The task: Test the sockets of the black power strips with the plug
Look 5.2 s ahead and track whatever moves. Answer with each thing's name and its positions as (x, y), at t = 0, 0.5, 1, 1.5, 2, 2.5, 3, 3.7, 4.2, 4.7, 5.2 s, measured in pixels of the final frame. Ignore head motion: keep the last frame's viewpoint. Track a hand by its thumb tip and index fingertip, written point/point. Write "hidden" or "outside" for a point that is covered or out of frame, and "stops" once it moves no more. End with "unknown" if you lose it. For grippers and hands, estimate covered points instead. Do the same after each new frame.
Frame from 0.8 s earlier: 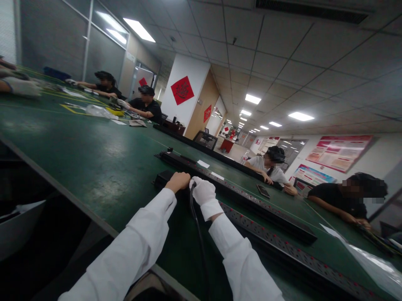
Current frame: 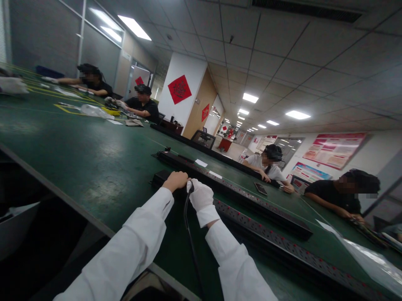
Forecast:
left hand: (190, 179)/(185, 181) (192, 178)/(186, 181) (191, 179)/(185, 181) (191, 179)/(186, 181) (191, 179)/(186, 181) (191, 179)/(186, 181) (192, 179)/(186, 181) (191, 178)/(186, 181) (191, 179)/(186, 181) (191, 178)/(186, 181) (184, 171)/(181, 172)

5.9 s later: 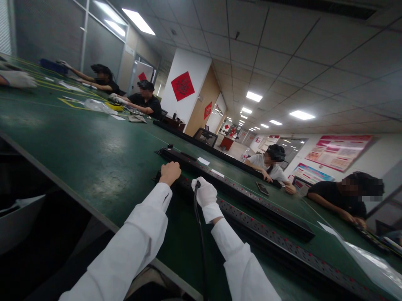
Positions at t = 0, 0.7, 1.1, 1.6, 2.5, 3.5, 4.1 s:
black plug with cable: (198, 185) (197, 187) (198, 181) (197, 177) (186, 175) (185, 178) (185, 178)
right hand: (195, 180)/(196, 184) (196, 179)/(194, 178) (195, 175)/(201, 183) (193, 170)/(194, 175) (183, 170)/(190, 176) (184, 173)/(188, 177) (187, 174)/(188, 178)

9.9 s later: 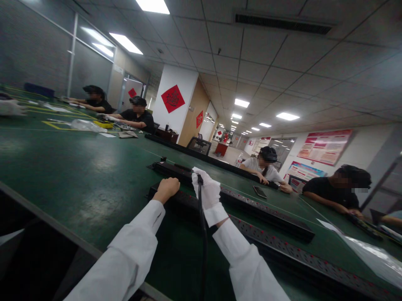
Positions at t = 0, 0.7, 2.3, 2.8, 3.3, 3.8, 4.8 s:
black plug with cable: (200, 180) (345, 257) (259, 218) (258, 211) (286, 211) (285, 203) (281, 205)
left hand: (178, 183)/(175, 186) (212, 198)/(206, 201) (172, 184)/(173, 181) unknown
right hand: (195, 176)/(195, 171) (335, 248)/(329, 247) (259, 213)/(257, 216) (258, 204)/(256, 208) (283, 207)/(282, 206) (293, 201)/(293, 199) (284, 204)/(283, 200)

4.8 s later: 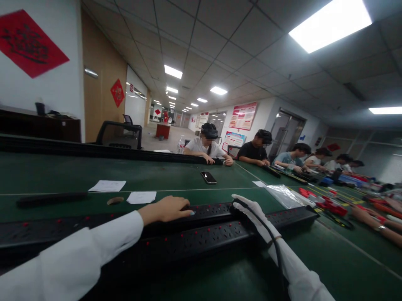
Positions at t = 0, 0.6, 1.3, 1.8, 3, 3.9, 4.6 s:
left hand: (191, 213)/(189, 208) (193, 226)/(194, 204) stops

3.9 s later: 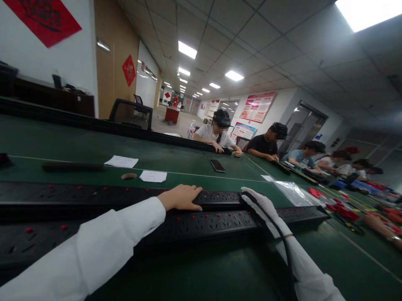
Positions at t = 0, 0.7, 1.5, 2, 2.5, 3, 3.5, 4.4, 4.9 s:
black plug with cable: (244, 196) (244, 196) (244, 195) (244, 194) (245, 194) (245, 196) (247, 184) (234, 197) (234, 197)
right hand: (247, 197)/(244, 188) (247, 196)/(244, 188) (246, 194)/(245, 188) (245, 191)/(244, 188) (249, 196)/(249, 186) (255, 202)/(255, 190) (259, 190)/(256, 179) (244, 202)/(242, 191) (243, 205)/(240, 193)

